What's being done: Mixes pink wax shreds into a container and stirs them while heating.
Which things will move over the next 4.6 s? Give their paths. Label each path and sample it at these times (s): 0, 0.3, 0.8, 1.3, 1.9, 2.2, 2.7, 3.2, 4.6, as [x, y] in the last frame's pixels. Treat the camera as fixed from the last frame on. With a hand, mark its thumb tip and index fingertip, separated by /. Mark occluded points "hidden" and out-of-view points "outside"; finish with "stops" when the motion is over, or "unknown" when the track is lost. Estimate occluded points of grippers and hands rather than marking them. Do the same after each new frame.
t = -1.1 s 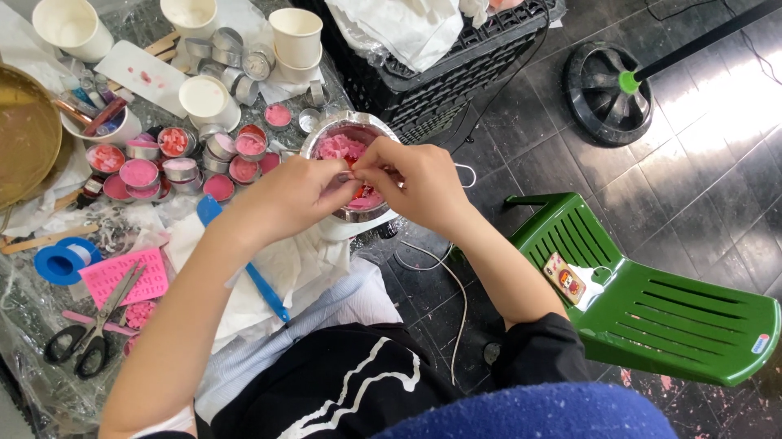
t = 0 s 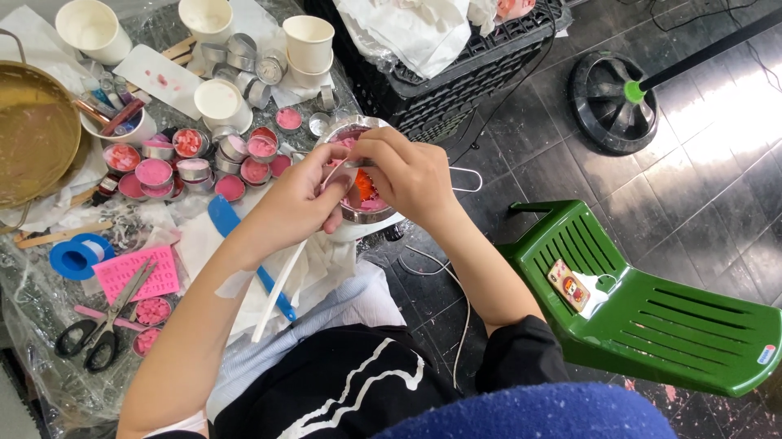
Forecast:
white plastic spoon: [297, 251] [293, 244] [285, 236] [290, 227] [283, 220] [257, 222] [253, 213] [287, 236] [302, 230]
small flat metal scraper: hidden [405, 167] [367, 164] [358, 171] hidden hidden hidden [380, 167] [401, 164]
left hand: [347, 182]/[357, 160] [331, 176]/[343, 160] [335, 168]/[342, 165] [346, 183]/[340, 167] [357, 195]/[341, 181] [357, 186]/[336, 181] [356, 192]/[338, 185] [356, 189]/[347, 156] [333, 165]/[335, 143]
right hand: [367, 162]/[360, 151] [387, 157]/[370, 143] [370, 171]/[363, 152] [368, 172]/[368, 165] [367, 170]/[367, 162] [361, 173]/[363, 165] [359, 175]/[360, 166] [365, 174]/[359, 156] [380, 162]/[386, 154]

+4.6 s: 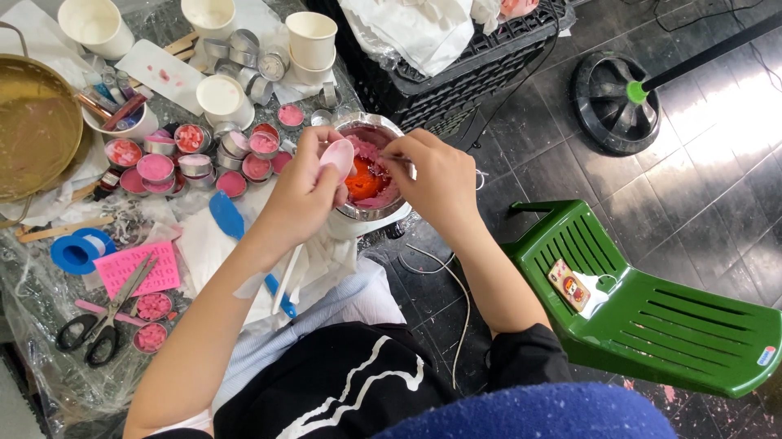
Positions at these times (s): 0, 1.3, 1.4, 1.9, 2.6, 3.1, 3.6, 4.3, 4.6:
white plastic spoon: [305, 228] [372, 195] [376, 194] [398, 183] [386, 182] [330, 178] [313, 177] [157, 276] [135, 306]
small flat metal scraper: [404, 165] [393, 181] [393, 180] [413, 172] [397, 171] hidden hidden hidden hidden
left hand: [337, 164]/[340, 143] [344, 121]/[370, 117] [343, 120]/[372, 119] [357, 169]/[370, 141] [372, 153]/[374, 147] [353, 159]/[349, 139] [336, 161]/[331, 140] [173, 267]/[159, 253] [146, 296]/[129, 285]
right hand: [383, 162]/[390, 154] [373, 195]/[385, 175] [370, 193]/[385, 171] [402, 179]/[391, 167] [392, 179]/[378, 179] [403, 158]/[397, 130] [401, 163]/[401, 152] [393, 168]/[386, 161] [386, 157]/[390, 150]

